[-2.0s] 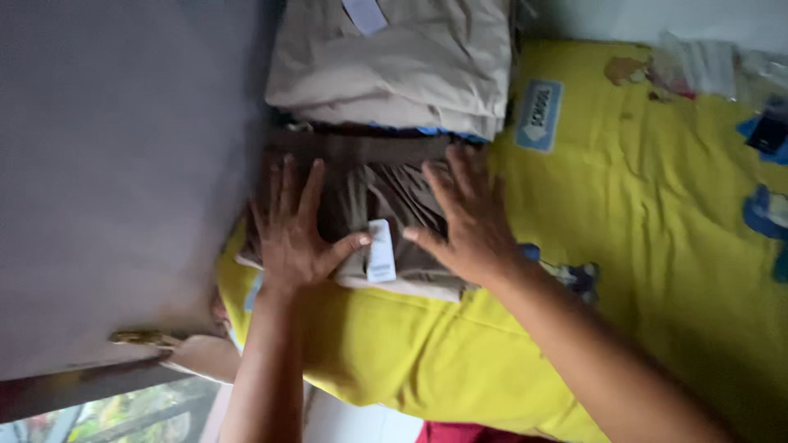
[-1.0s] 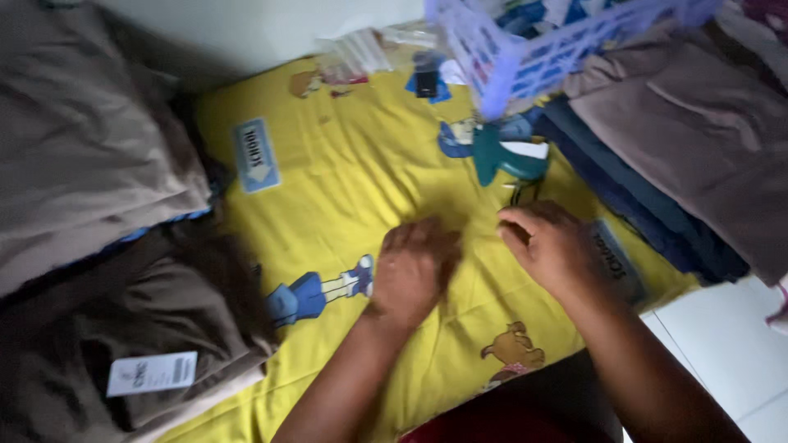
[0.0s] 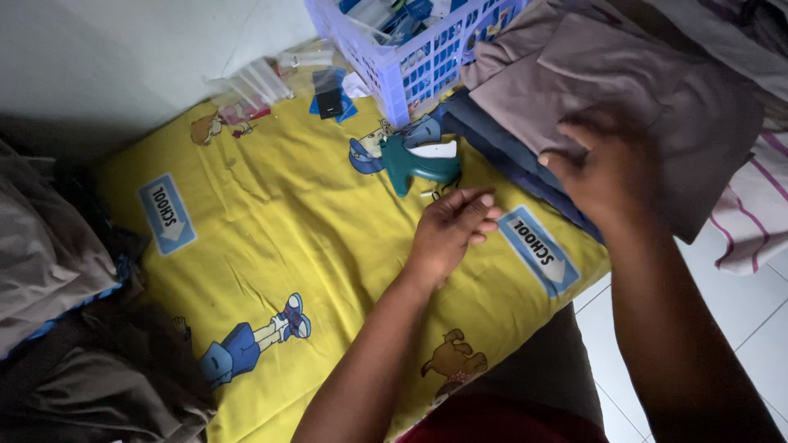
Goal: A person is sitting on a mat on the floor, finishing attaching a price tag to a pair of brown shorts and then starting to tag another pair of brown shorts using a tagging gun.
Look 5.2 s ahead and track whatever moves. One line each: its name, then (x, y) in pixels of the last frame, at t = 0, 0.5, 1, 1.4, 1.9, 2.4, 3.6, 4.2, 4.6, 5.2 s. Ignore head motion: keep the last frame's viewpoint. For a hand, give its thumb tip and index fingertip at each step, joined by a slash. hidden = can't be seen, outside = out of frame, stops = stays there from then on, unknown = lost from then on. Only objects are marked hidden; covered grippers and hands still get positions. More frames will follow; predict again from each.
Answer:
pinkish-brown shorts: (622, 98) (623, 94) (503, 185) (317, 276) (329, 274) (313, 296) (259, 210) (266, 236) (280, 240) (270, 243)
left hand: (486, 199)/(494, 193) (462, 167)/(491, 175) (412, 193)/(408, 184) (224, 330)/(193, 329) (274, 277)/(233, 268) (219, 280)/(175, 249) (202, 252)/(187, 245) (244, 374)/(251, 342) (197, 275)/(137, 282) (274, 322)/(210, 313)
right hand: (544, 157)/(560, 127) (588, 139)/(578, 131) (468, 271)/(453, 255) (385, 281)/(370, 256) (396, 231)/(400, 216) (330, 238)/(333, 218) (325, 166)/(315, 159) (330, 174)/(350, 191) (303, 175)/(297, 158) (332, 217)/(323, 189)

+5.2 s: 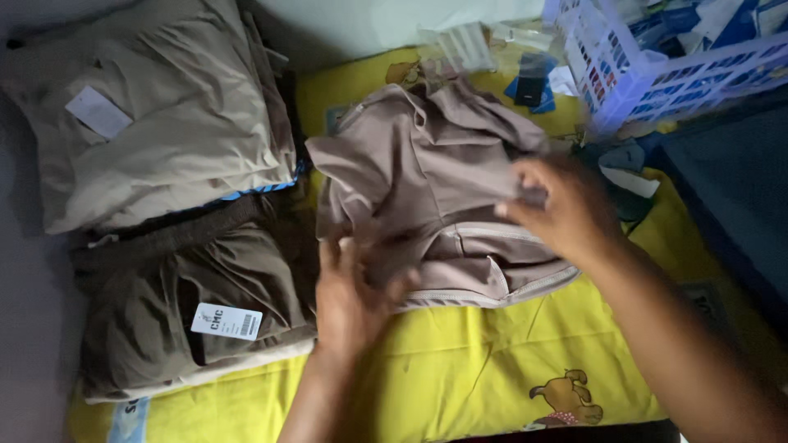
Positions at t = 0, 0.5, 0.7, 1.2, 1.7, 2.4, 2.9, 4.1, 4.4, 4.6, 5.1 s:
pinkish-brown shorts: (437, 203) (452, 234) (464, 250) (463, 238) (456, 250) (463, 266) (464, 254) (458, 257) (450, 241) (460, 240) (418, 26)
left hand: (418, 275)/(369, 242) (408, 382)/(407, 358) (375, 271)/(360, 275) (351, 198)/(357, 192) (417, 362)/(420, 292) (360, 272)/(338, 251) (350, 205)/(349, 231) (364, 225)/(318, 173) (338, 217)/(286, 161) (336, 222)/(293, 162) (262, 72)/outside
right hand: (508, 203)/(512, 173) (575, 341)/(561, 316) (527, 208)/(567, 227) (518, 162)/(514, 145) (513, 293)/(499, 244) (546, 245)/(549, 233) (518, 92)/(524, 98) (509, 201)/(528, 154) (559, 157)/(580, 98) (572, 143)/(582, 98) unknown

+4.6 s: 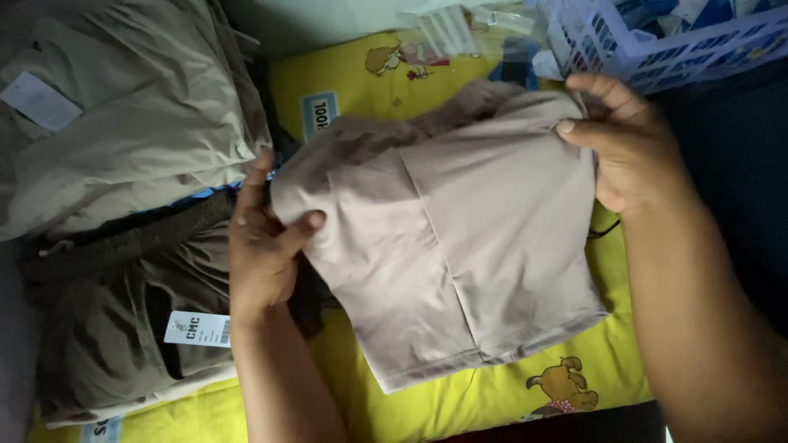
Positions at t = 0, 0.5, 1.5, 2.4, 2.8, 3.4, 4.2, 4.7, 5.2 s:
pinkish-brown shorts: (449, 234) (405, 1) (445, 230) (445, 230) (445, 230) (444, 223) (446, 217) stops
left hand: (319, 219)/(269, 154) (230, 51)/outside (338, 258)/(326, 249) (421, 270)/(397, 202) (427, 262)/(392, 206) (410, 230)/(401, 223) (384, 235)/(394, 221) (399, 235)/(408, 231) (411, 232)/(412, 222)

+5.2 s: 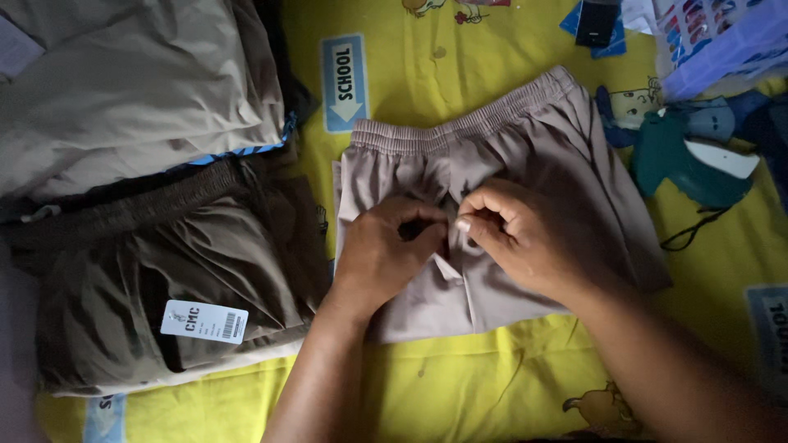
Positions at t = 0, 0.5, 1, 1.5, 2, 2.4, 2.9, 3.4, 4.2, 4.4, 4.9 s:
pinkish-brown shorts: (486, 203) (491, 206) (483, 205) (488, 209) (490, 210) (486, 211) (490, 211) (488, 213) (484, 221) stops
black price tag: (596, 23) (596, 23) (596, 23) (596, 23) (596, 23) (596, 23) (596, 23) (596, 23) (596, 23) (591, 28) (582, 38)
left hand: (448, 225)/(450, 212) (445, 227)/(448, 211) (444, 230)/(442, 215) (442, 220)/(442, 211) (425, 219)/(440, 212) (452, 229)/(453, 212) (450, 226)/(449, 215) (459, 231)/(460, 217) (447, 220)/(450, 224) (434, 227)/(447, 230) (431, 229)/(444, 220)
right hand: (465, 220)/(463, 218) (473, 222)/(470, 221) (472, 220)/(475, 214) (471, 220)/(474, 208) (458, 219)/(464, 214) (467, 217)/(460, 219) (470, 220)/(466, 221) (469, 215)/(465, 214) (575, 99)/(554, 87) (590, 69)/(570, 33) (581, 69)/(568, 38)

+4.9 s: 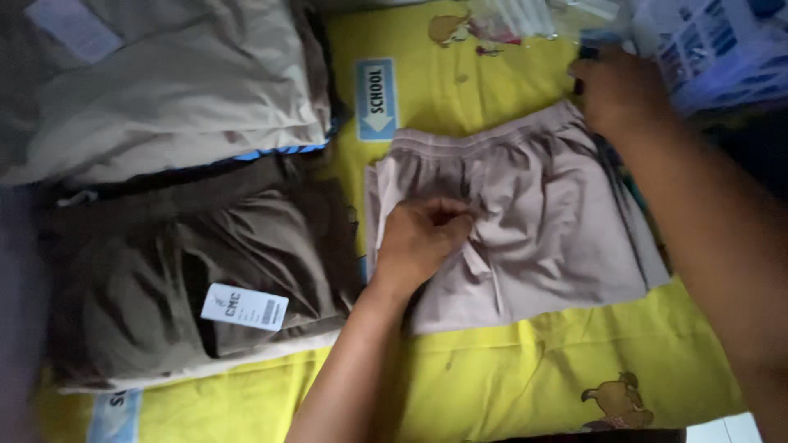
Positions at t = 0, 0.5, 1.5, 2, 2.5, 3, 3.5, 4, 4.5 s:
pinkish-brown shorts: (511, 221) (515, 217) (510, 228) (506, 212) (508, 214) (512, 213) (508, 209) (498, 205) (504, 201)
black price tag: (584, 71) (595, 93) (535, 191) (495, 224) (497, 222) (513, 228) (495, 227) (488, 219) hidden
teal tagging gun: (690, 165) (690, 165) (690, 165) (690, 165) (690, 165) (663, 170) (567, 229) (535, 231) (525, 234)
right hand: (582, 97)/(570, 72) (605, 101)/(591, 89) (554, 179)/(536, 157) (493, 219)/(485, 204) (514, 207)/(507, 193) (661, 205)/(679, 157) (550, 243)/(543, 211) (528, 251)/(521, 212) (528, 231)/(516, 212)

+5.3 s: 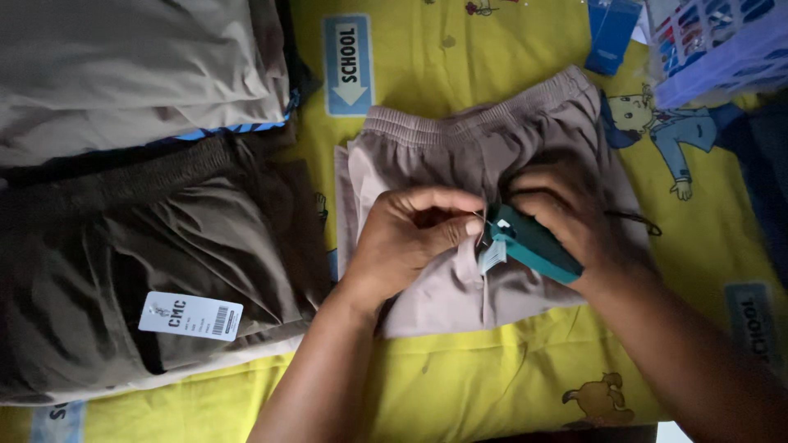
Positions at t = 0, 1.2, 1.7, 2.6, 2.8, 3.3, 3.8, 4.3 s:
pinkish-brown shorts: (486, 197) (491, 189) (509, 205) (477, 211) (452, 230) (67, 295) (96, 278) (117, 266)
black price tag: hidden hidden (489, 220) (487, 204) (466, 221) (115, 266) (115, 282) (115, 282)
teal tagging gun: (533, 244) (540, 231) (679, 171) (691, 201) stops
left hand: (485, 229)/(479, 207) (500, 254)/(490, 206) (460, 209)/(449, 186) (385, 213)/(345, 165) (352, 238)/(301, 154) outside (66, 240)/outside (54, 234)/outside
right hand: (500, 237)/(508, 208) (506, 227)/(511, 216) (670, 197)/(692, 154) (547, 164)/(573, 165) (542, 168)/(559, 161) (228, 206)/(244, 152) (132, 287)/(107, 196) (153, 294)/(128, 193)

